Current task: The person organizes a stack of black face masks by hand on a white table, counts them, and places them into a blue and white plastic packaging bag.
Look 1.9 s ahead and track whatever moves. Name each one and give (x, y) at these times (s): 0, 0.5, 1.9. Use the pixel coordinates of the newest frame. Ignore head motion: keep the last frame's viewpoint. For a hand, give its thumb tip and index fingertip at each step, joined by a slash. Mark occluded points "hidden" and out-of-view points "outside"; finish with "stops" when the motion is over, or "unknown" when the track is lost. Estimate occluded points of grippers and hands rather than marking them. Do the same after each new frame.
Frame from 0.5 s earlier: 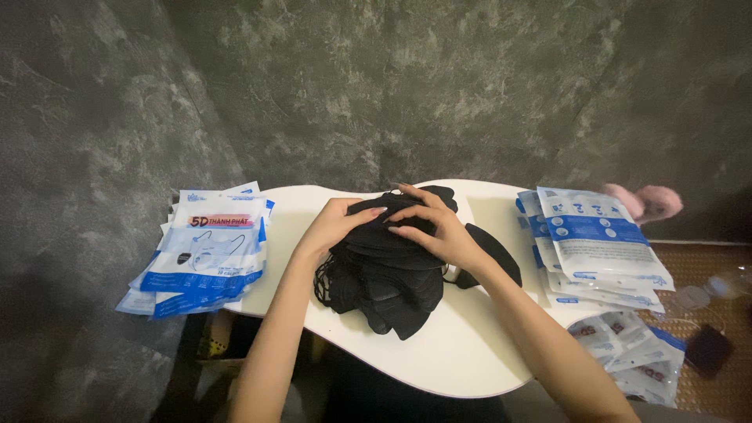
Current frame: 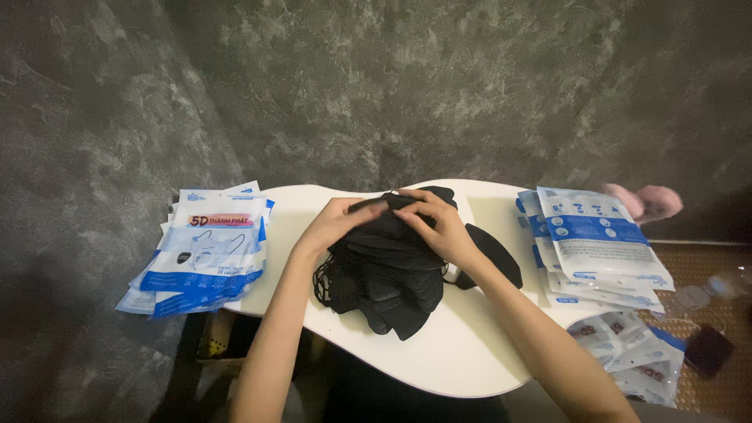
right hand: (401, 215)/(395, 216) (391, 243)/(392, 193) (396, 240)/(392, 229)

